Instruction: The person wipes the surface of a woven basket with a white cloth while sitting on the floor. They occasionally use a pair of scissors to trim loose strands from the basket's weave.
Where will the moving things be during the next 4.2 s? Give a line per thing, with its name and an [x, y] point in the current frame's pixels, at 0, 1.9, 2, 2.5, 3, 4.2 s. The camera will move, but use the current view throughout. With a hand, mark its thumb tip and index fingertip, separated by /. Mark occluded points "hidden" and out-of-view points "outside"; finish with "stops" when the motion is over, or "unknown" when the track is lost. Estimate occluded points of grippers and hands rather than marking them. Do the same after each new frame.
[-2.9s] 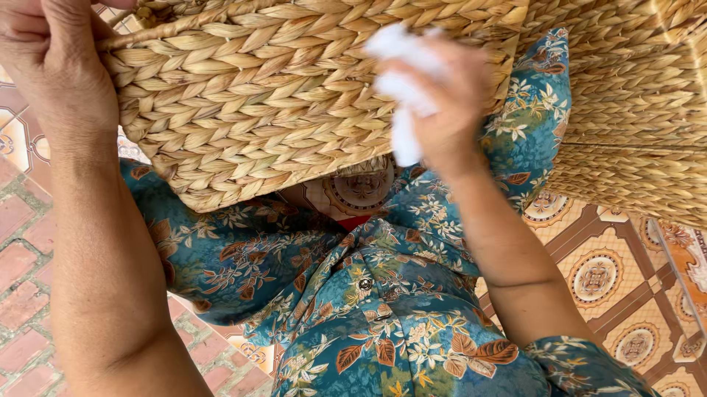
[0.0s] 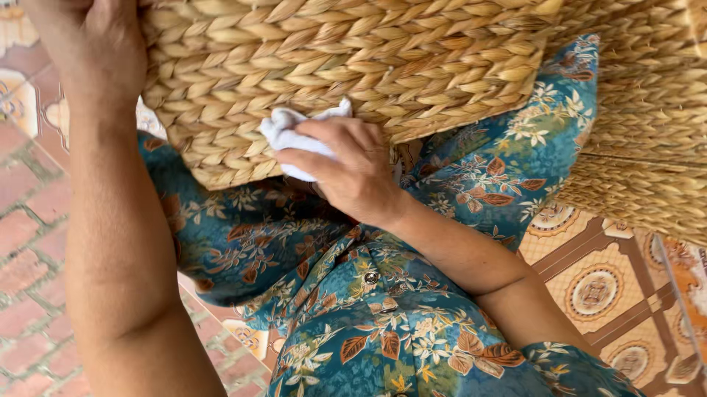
woven rectangular basket: [342, 66] [394, 35] [396, 62] [416, 134] [435, 161] [411, 163]
white cloth: [298, 135] [548, 76] [528, 106] [562, 152] [275, 211] [449, 161]
right hand: [305, 161]/[294, 155] outside [576, 15]/outside [609, 117]/[609, 84] [285, 235]/[266, 239] [423, 180]/[441, 176]

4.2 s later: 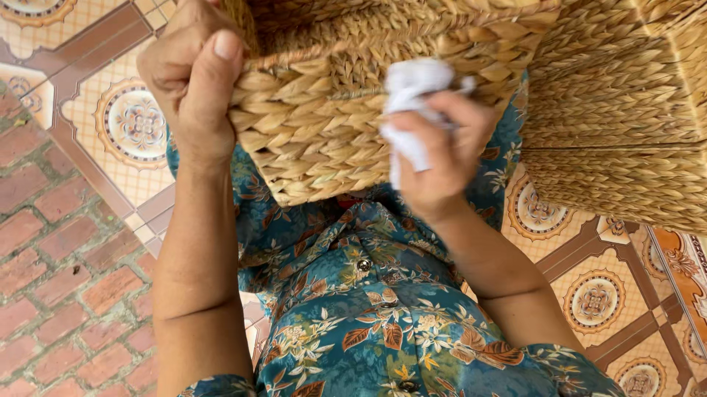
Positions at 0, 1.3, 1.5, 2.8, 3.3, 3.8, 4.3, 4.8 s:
woven rectangular basket: [370, 94] [380, 91] [381, 93] [364, 90] [360, 88] [369, 86] [387, 55] [376, 32]
white cloth: [411, 105] [457, 125] [454, 133] [370, 155] [450, 79] [518, 80] [252, 99] [416, 96]
left hand: [231, 37]/[229, 79] [228, 18]/[238, 62] [233, 26]/[240, 62] [196, 26]/[215, 74] [196, 28]/[219, 73] [206, 32]/[229, 65] [216, 5]/[236, 50] outside/[256, 36]
right hand: [391, 129]/[402, 115] [440, 131]/[440, 114] [435, 145]/[438, 133] [356, 173]/[359, 159] [435, 93]/[455, 65] [501, 78]/[523, 51] [268, 135]/[245, 113] [398, 105]/[402, 93]

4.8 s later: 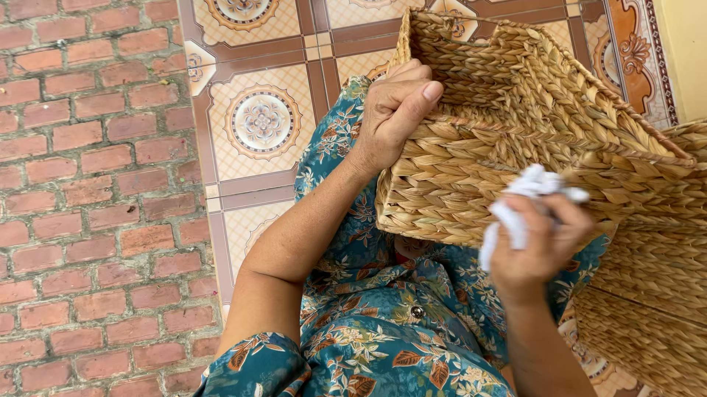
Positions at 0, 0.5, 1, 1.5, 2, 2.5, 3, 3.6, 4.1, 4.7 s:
woven rectangular basket: [519, 149] [521, 148] [499, 190] [482, 198] [455, 186] [460, 181] [467, 179] [471, 178] [481, 184] [511, 178]
white cloth: [519, 204] [482, 203] [422, 225] [544, 264] [468, 242] [519, 242] [571, 237] [598, 223] [604, 227] [407, 180]
left hand: [434, 87]/[418, 114] [434, 88]/[414, 110] [395, 96]/[392, 126] [376, 104]/[370, 124] [350, 84]/[346, 113] [355, 88]/[354, 121] [363, 93]/[363, 123] [369, 94]/[368, 126] [384, 96]/[380, 126] [407, 85]/[397, 118]
right hand: [498, 204]/[509, 197] [470, 212]/[467, 197] [408, 242]/[411, 231] [509, 265]/[514, 256] [437, 250]/[446, 241] [487, 242]/[508, 237] [557, 223]/[581, 221] [580, 206]/[617, 200] [584, 210]/[616, 206] [400, 201]/[403, 187]

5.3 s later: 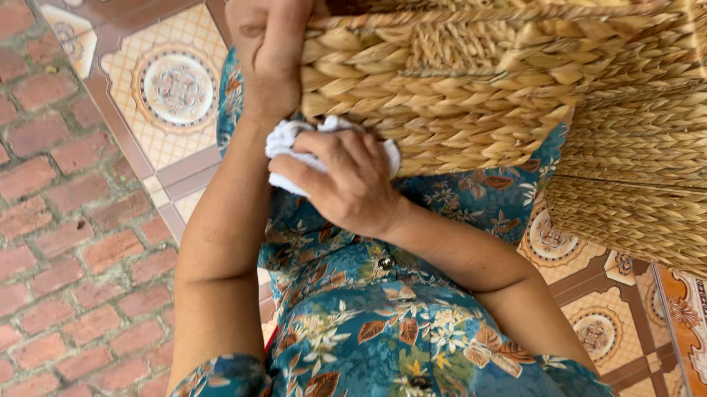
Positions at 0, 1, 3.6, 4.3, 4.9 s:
woven rectangular basket: [447, 83] [422, 87] [384, 71] [452, 48] [439, 52]
white cloth: [298, 152] [427, 154] [575, 121] [640, 77] [411, 37]
left hand: outside/[316, 28] outside/[276, 45] unknown
right hand: [296, 180]/[291, 164] [405, 170]/[412, 162] [605, 59]/[608, 50] [653, 53]/[666, 43] [390, 56]/[391, 35]

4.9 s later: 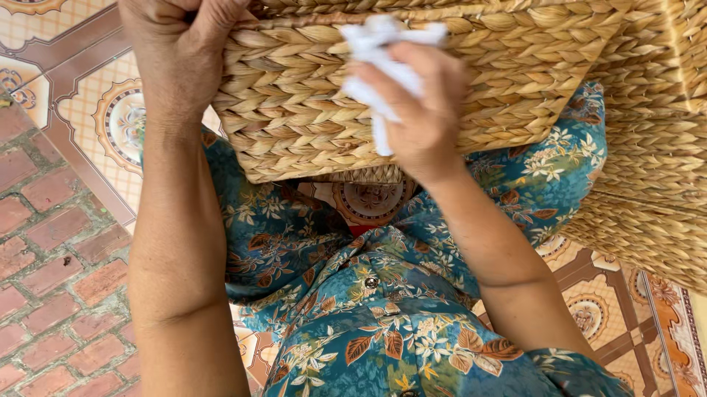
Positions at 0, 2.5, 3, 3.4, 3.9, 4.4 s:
woven rectangular basket: [409, 88] hidden hidden hidden [348, 103] [356, 101]
white cloth: [381, 72] [561, 103] [347, 150] [512, 152] [364, 123] [457, 85]
right hand: [361, 88]/[361, 73] [555, 97]/[570, 59] [335, 169]/[330, 157] [503, 154]/[513, 129] [346, 139]/[348, 123] [462, 69]/[473, 41]

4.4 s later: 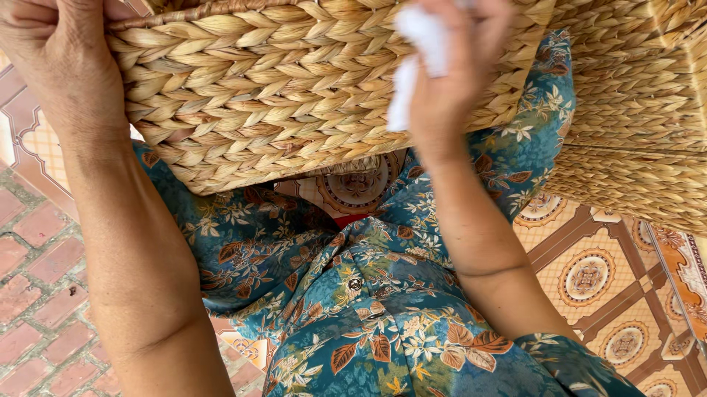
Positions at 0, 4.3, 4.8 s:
woven rectangular basket: [320, 88] [285, 94] [329, 89]
left hand: outside/[115, 17] [106, 42]/[110, 57] [27, 35]/[54, 56]
right hand: [424, 37]/[427, 4] [665, 95]/[655, 93] [449, 197]/[450, 203]

